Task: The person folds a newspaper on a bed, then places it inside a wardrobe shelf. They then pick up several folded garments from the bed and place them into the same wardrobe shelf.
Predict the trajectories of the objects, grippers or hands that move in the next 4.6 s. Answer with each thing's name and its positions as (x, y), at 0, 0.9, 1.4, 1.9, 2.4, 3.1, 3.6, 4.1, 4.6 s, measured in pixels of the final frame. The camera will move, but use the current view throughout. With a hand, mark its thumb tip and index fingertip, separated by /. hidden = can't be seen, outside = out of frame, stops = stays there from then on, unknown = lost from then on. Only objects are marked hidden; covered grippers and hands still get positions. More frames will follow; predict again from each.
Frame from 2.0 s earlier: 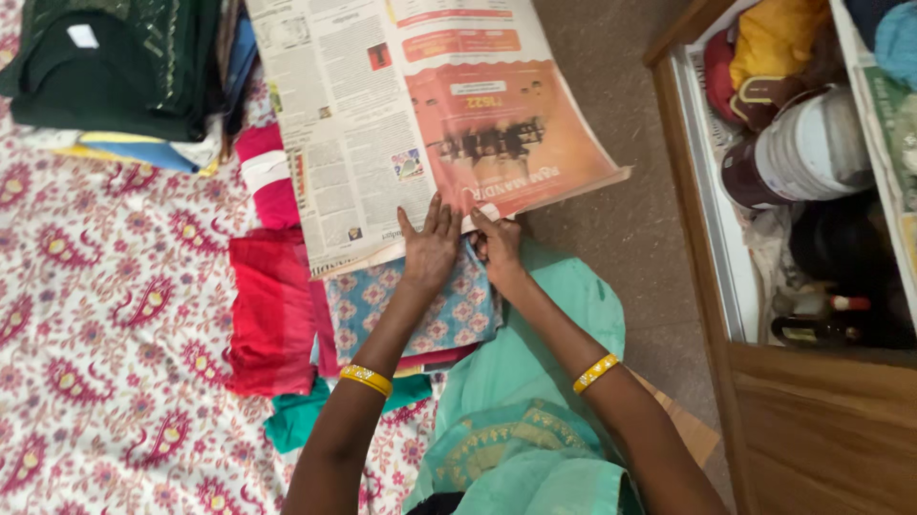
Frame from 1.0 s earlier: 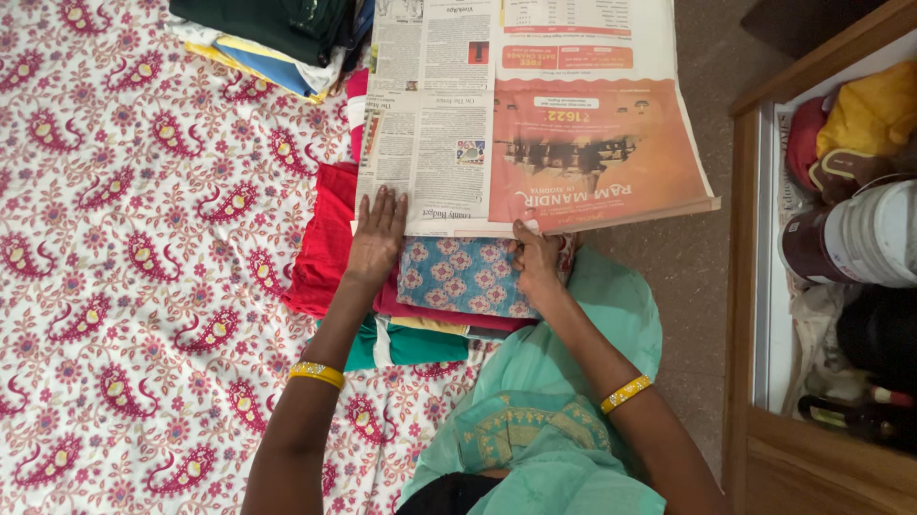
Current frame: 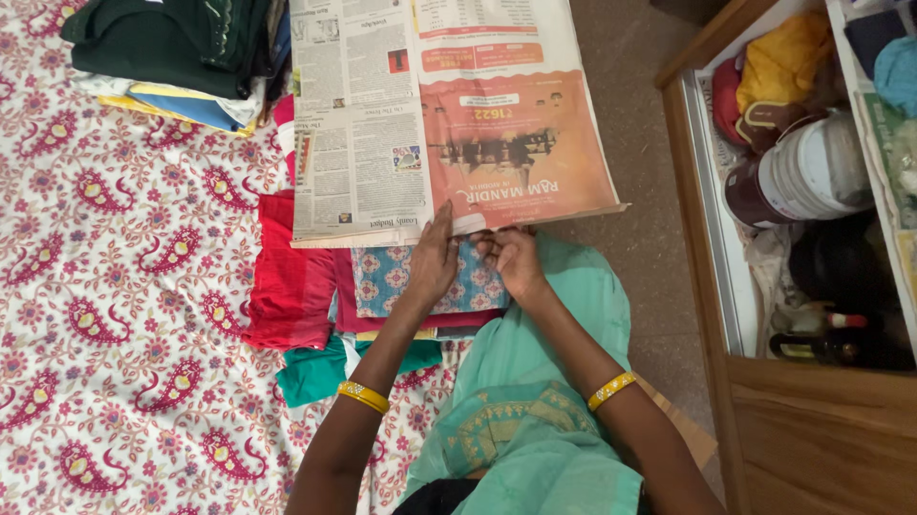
newspaper sheet with orange advertisement: (430, 89) (424, 98) (427, 101) (419, 107) stops
left hand: (454, 240)/(447, 203) (488, 251)/(487, 212) (490, 249)/(485, 217) (474, 247)/(475, 221) (477, 247)/(477, 220) (477, 249)/(476, 224) stops
right hand: (504, 233)/(490, 232) (494, 229)/(484, 235) (497, 230)/(492, 241) (523, 214)/(518, 229) (523, 218)/(518, 230) (533, 217)/(530, 225) (570, 206)/(567, 215) (604, 214)/(598, 219) (596, 217)/(597, 216)

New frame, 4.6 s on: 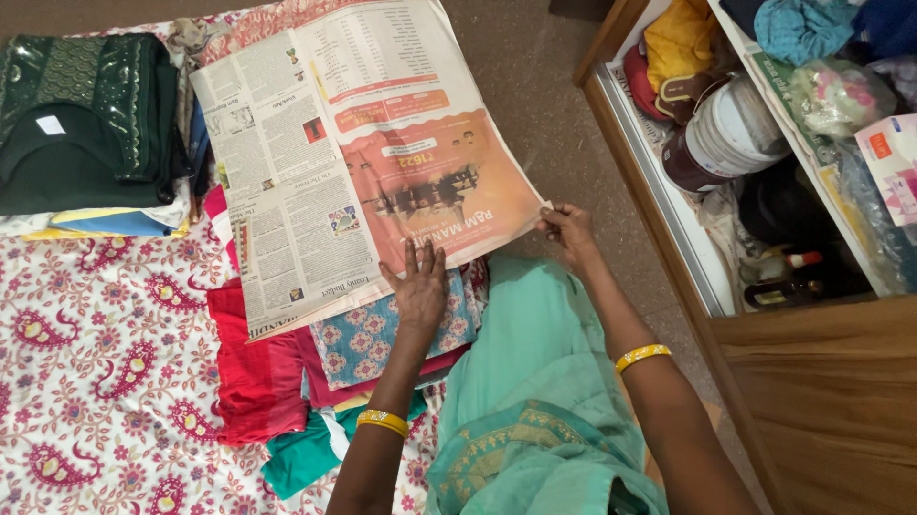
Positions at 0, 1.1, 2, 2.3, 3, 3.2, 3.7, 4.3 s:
right hand: (546, 212)/(546, 211) (538, 219)/(537, 221) (477, 245)/(473, 248) (513, 216)/(511, 226) (515, 217)/(514, 219) (507, 215)/(508, 219) (543, 207)/(542, 215) (491, 235)/(491, 244)

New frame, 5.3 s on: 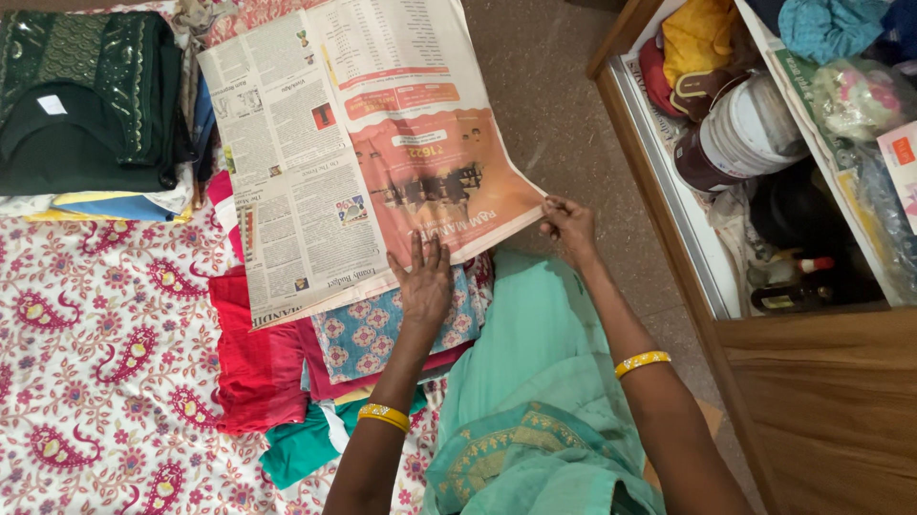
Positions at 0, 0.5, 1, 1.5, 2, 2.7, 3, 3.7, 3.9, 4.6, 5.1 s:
newspaper sheet with orange advertisement: (361, 143) (361, 146) (359, 147) (356, 139) (348, 147) (351, 131) (350, 132) (340, 142) (337, 143) (333, 135) (328, 132)
left hand: (445, 272)/(442, 246) (445, 272)/(443, 248) (441, 276)/(441, 248) (443, 269)/(441, 243) (439, 274)/(437, 246) (436, 262)/(438, 222) (415, 277)/(407, 255) (398, 257)/(397, 248) (400, 269)/(399, 258) (368, 289)/(367, 261) (370, 289)/(368, 258)
right hand: (547, 207)/(545, 201) (547, 210)/(550, 209) (557, 209)/(553, 204) (472, 247)/(473, 253) (539, 202)/(543, 207) (494, 217)/(493, 225) (497, 215)/(495, 222) (420, 261)/(424, 260) (417, 258)/(421, 258) (416, 250)/(421, 251) (403, 252)/(406, 259)

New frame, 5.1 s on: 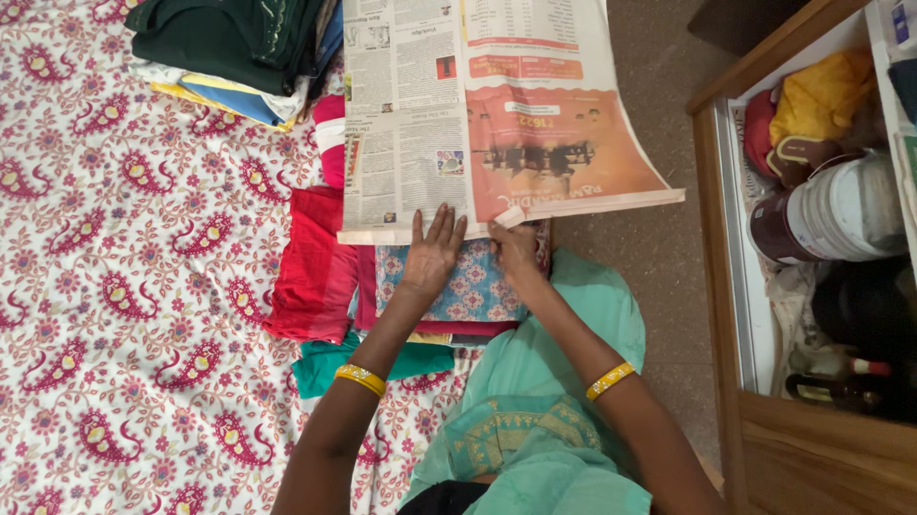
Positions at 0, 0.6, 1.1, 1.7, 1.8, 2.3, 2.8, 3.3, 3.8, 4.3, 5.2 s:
newspaper sheet with orange advertisement: (474, 92) (495, 94) (496, 88) (504, 90) (509, 94) (505, 100) (575, 119) (698, 203) (862, 337) outside outside
left hand: (448, 247)/(458, 218) (430, 253)/(437, 224) (432, 254)/(435, 223) (423, 255)/(438, 225) (425, 255)/(437, 230) (429, 258)/(437, 230) (497, 263)/(512, 245) (682, 326)/(702, 313) (757, 370)/(761, 360) (854, 415)/(852, 398) outside
right hand: (490, 226)/(490, 233) (514, 228)/(515, 234) (513, 222)/(497, 233) (552, 221)/(545, 229) (557, 220)/(551, 229) (580, 202)/(575, 210) (664, 220)/(660, 220) (867, 317)/(859, 320) outside outside outside

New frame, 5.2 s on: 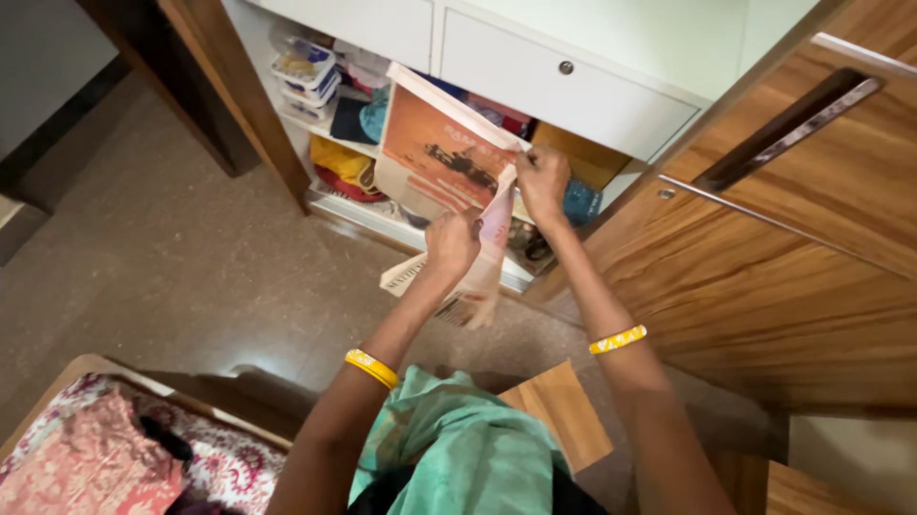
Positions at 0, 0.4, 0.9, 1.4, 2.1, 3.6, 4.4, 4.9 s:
newspaper sheet with orange advertisement: (451, 193) (498, 179) (506, 188) (465, 128) (503, 111) outside outside outside
left hand: (477, 224)/(479, 220) (540, 189)/(544, 174) (556, 133)/(560, 56) (489, 58)/(502, 47) outside outside outside outside
right hand: (520, 153)/(527, 162) (598, 139)/(604, 152) (593, 102)/(600, 116) (543, 73)/(539, 79) (550, 194)/(531, 189) outside outside outside

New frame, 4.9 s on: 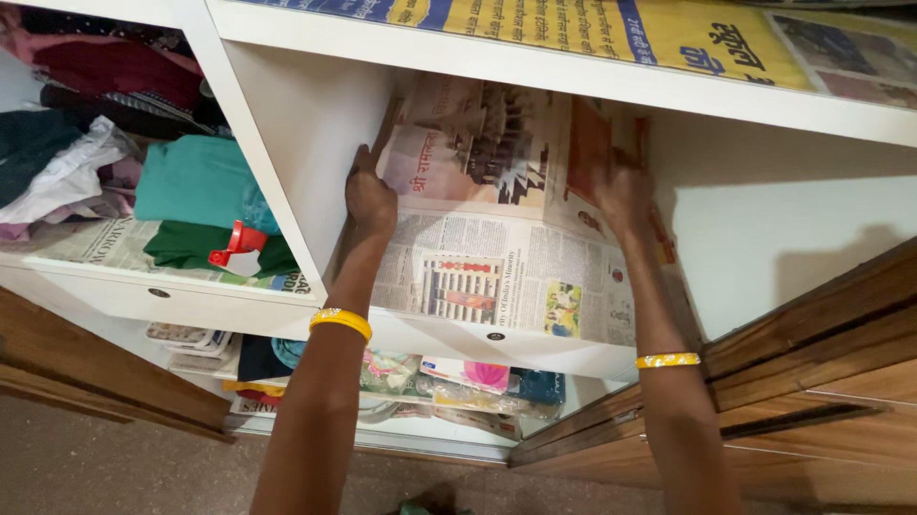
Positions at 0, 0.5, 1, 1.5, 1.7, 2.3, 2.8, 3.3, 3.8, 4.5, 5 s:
newspaper sheet with orange advertisement: (513, 212) (519, 218) (515, 218) (509, 222) (509, 223) (497, 234) (491, 255) (487, 246) (495, 234) (473, 205) (480, 221)
left hand: (380, 178)/(361, 144) (378, 191)/(373, 157) (381, 195)/(382, 167) (411, 247)/(396, 213) (409, 248)/(392, 214) (333, 303)/(324, 276) (329, 319)/(315, 306) (317, 292)/(326, 296) (313, 289)/(328, 296) (308, 284)/(321, 290) (321, 284)/(335, 287)
right hand: (599, 164)/(603, 192) (521, 204)/(538, 195) (522, 208)/(544, 201) (514, 208)/(537, 194) (511, 203)/(535, 180) (385, 330)/(395, 280) (381, 335)/(391, 287) (348, 253)/(325, 236) (363, 176)/(360, 177) (352, 151)/(354, 144) (334, 192)/(332, 188)

